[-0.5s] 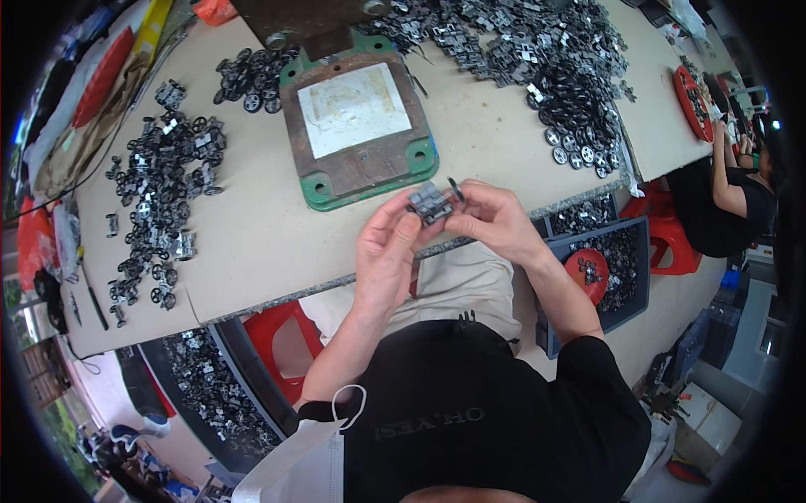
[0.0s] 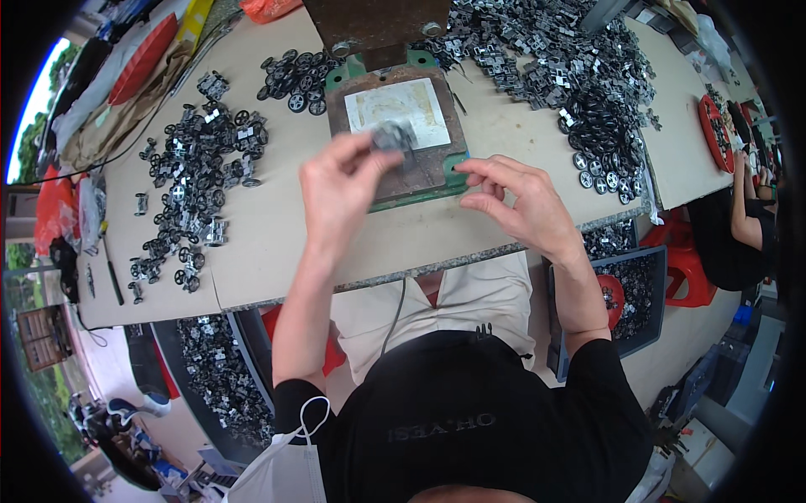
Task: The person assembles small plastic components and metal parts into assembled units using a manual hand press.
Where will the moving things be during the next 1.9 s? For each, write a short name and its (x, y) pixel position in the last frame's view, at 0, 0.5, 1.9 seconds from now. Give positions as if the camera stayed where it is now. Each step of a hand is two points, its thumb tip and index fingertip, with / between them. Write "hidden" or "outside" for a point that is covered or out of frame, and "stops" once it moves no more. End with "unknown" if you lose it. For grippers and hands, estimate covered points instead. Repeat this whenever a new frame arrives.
small gray gearbox assembly with black wheels: (392, 141) (384, 100) (377, 108)
left hand: (393, 160)/(391, 140) (384, 108)/(375, 94) (399, 110)/(385, 94)
right hand: (469, 203)/(462, 172) (501, 207)/(497, 185) unknown

